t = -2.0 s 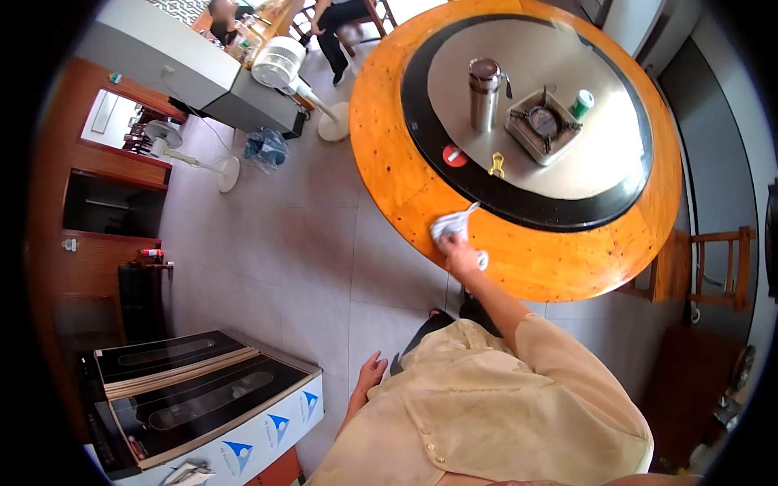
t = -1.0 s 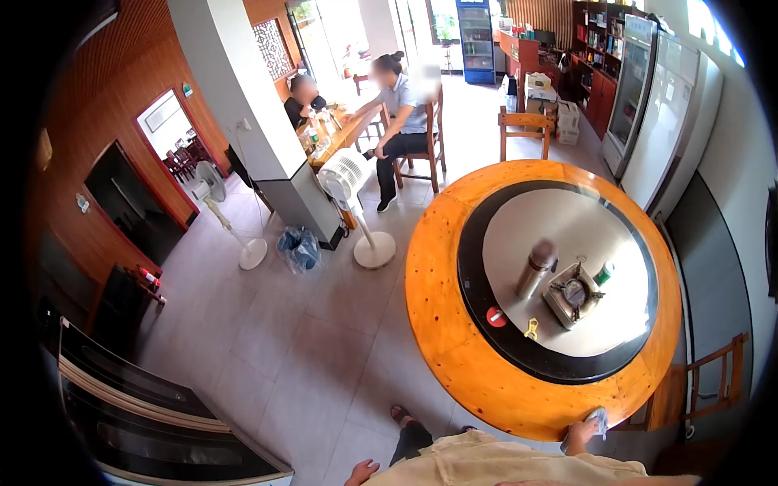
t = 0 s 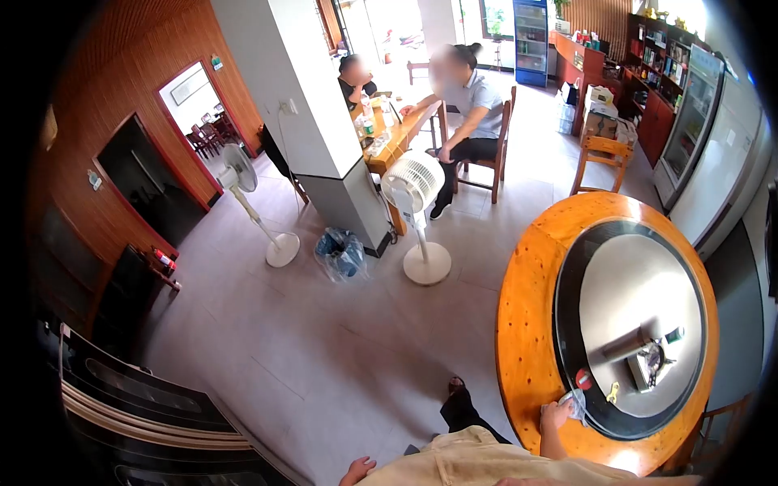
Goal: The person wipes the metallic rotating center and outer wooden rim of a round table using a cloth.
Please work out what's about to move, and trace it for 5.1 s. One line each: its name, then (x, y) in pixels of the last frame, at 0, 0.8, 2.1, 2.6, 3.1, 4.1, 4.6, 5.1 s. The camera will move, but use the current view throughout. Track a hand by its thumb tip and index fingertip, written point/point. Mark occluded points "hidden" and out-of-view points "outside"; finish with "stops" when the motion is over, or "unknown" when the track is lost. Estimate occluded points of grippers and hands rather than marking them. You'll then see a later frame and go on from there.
grey and white striped cloth: (574, 405) (532, 262) (520, 340) (570, 274) (567, 280) (571, 346) (593, 377) (575, 381)
left hand: (376, 459)/(367, 453) (364, 393)/(354, 389) (350, 385)/(348, 380) (357, 380)/(352, 374) (371, 377)/(363, 372) (375, 372)/(369, 367) (361, 407)/(359, 399) (391, 408)/(387, 399)
right hand: (555, 406)/(571, 399) (522, 273)/(522, 263) (504, 349)/(509, 340) (571, 290)/(576, 282) (561, 297)/(567, 282) (566, 367)/(577, 350) (579, 386)/(593, 379) (564, 401)/(577, 384)

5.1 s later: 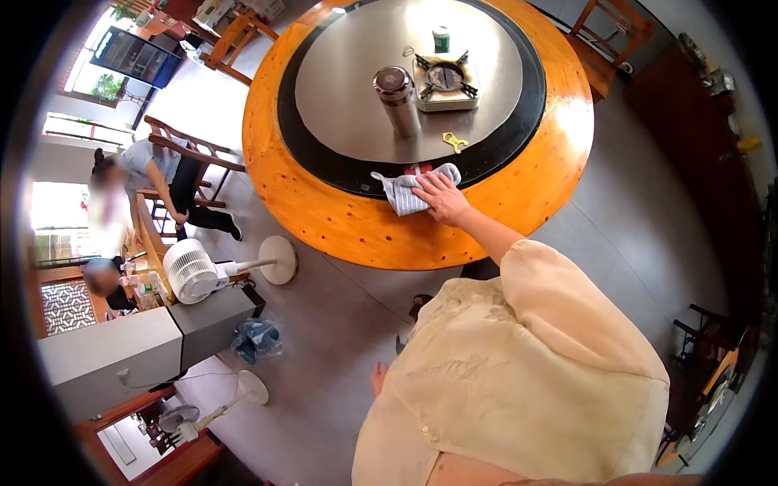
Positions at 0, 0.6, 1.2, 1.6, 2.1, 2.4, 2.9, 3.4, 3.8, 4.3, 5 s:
grey and white striped cloth: (411, 191) (526, 92) (492, 125) (504, 64) (473, 154) (491, 131) (549, 108) (485, 212) (563, 147) (436, 227) (543, 170)
left hand: (386, 364)/(378, 362) (408, 282)/(396, 277) (473, 182)/(466, 149) (451, 173)/(445, 144) (447, 191)/(433, 162) (452, 234)/(439, 204) (423, 278)/(400, 262) (422, 278)/(402, 259) (411, 306)/(391, 290) (407, 325)/(387, 309) (414, 328)/(395, 310)
right hand: (429, 209)/(415, 188) (531, 108)/(530, 91) (500, 141)/(488, 128) (504, 74)/(506, 60) (477, 174)/(468, 154) (502, 146)/(494, 127) (548, 120)/(545, 111) (497, 226)/(486, 215) (563, 165)/(568, 151) (447, 253)/(441, 230) (544, 192)/(547, 177)

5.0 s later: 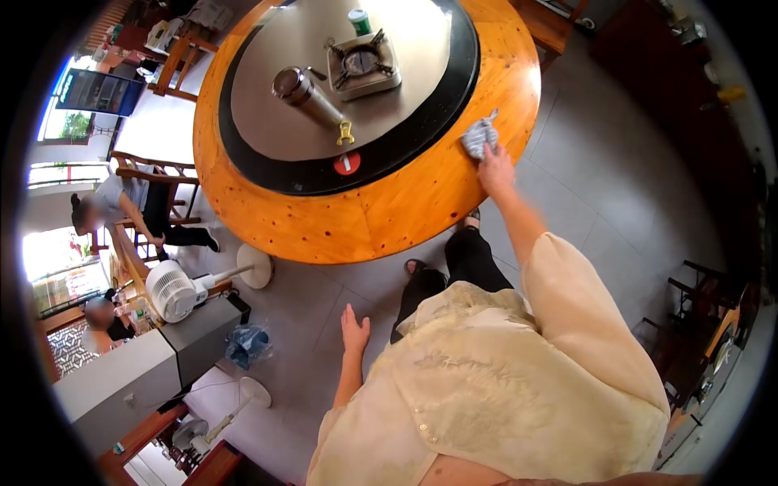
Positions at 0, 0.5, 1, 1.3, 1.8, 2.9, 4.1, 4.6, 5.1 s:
grey and white striped cloth: (480, 139) (437, 180) (433, 175) (450, 133) (490, 34) outside outside outside outside
left hand: (367, 319)/(347, 303) (457, 222)/(435, 195) (456, 184)/(436, 167) (471, 146)/(456, 129) (515, 45)/(499, 29) outside outside stops
right hand: (485, 162)/(486, 145) (460, 197)/(445, 181) (616, 198)/(615, 193) (619, 213)/(618, 211) (594, 114)/(590, 112) (603, 97)/(603, 101) (496, 12)/(494, 12) (498, 18)/(496, 20) (496, 18)/(493, 22)

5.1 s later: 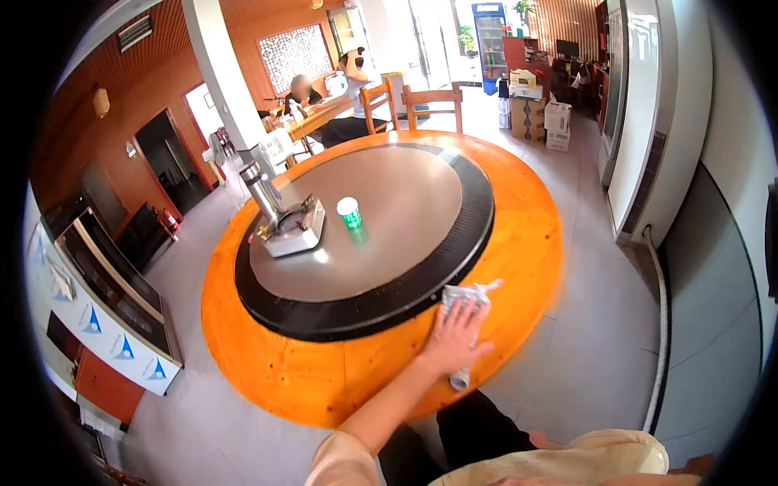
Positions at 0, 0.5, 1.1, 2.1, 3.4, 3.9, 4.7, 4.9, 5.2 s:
grey and white striped cloth: (464, 311) (452, 341) (456, 343) (417, 350) (472, 295) (504, 245) (493, 312) (510, 260) (403, 322)
left hand: (490, 348)/(483, 306) (446, 355)/(420, 323) (448, 334)/(442, 329) (370, 360)/(367, 353) (386, 346)/(375, 324) (298, 367)/(273, 356) unknown
right hand: (522, 439)/(519, 437) (558, 372)/(553, 374) (476, 329)/(476, 300) (450, 316)/(445, 307) (484, 296)/(479, 274) (511, 263)/(504, 242) (512, 319)/(498, 303) (518, 275)/(510, 255) (419, 340)/(400, 316)

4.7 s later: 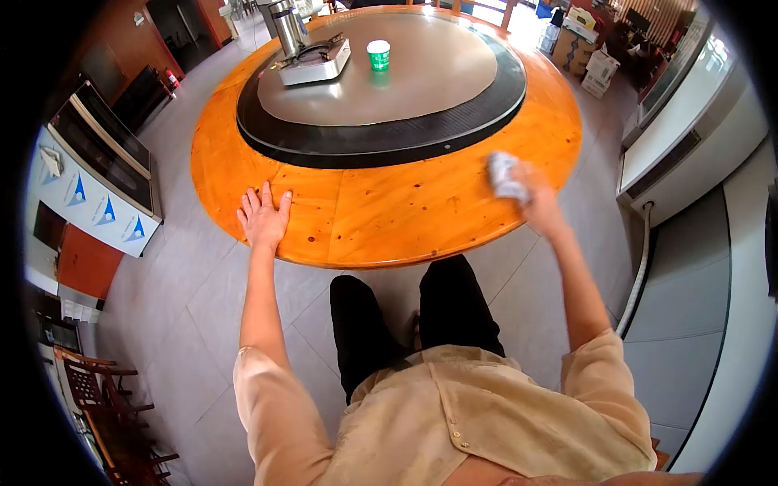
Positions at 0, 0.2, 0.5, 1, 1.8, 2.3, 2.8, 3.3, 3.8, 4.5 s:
grey and white striped cloth: (507, 177) (531, 143) (413, 162) (255, 171) (284, 218) (511, 174) (378, 177) (268, 196) (442, 199) (450, 143)
right hand: (521, 194)/(513, 171) (532, 162)/(530, 140) (422, 187)/(410, 156) (262, 190)/(251, 169) (298, 232)/(272, 216) (513, 195)/(509, 167) (387, 203)/(372, 173) (270, 231)/(256, 208) (454, 223)/(439, 194) (441, 164)/(456, 156)

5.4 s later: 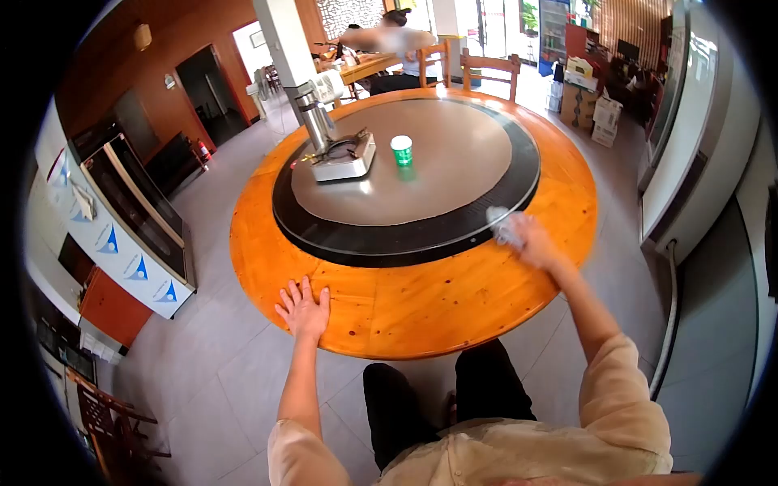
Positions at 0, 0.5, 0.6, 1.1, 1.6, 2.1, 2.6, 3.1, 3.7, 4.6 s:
grey and white striped cloth: (504, 226) (557, 199) (553, 209) (533, 276) (494, 194) (367, 220) (326, 235) (329, 238) (375, 217) (486, 184)
right hand: (513, 250)/(503, 224) (552, 211)/(555, 196) (551, 225)/(552, 207) (535, 295)/(533, 273) (494, 210)/(493, 190) (359, 241)/(357, 219) (331, 247)/(319, 232) (330, 246)/(322, 236) (372, 233)/(370, 215) (476, 197)/(478, 179)

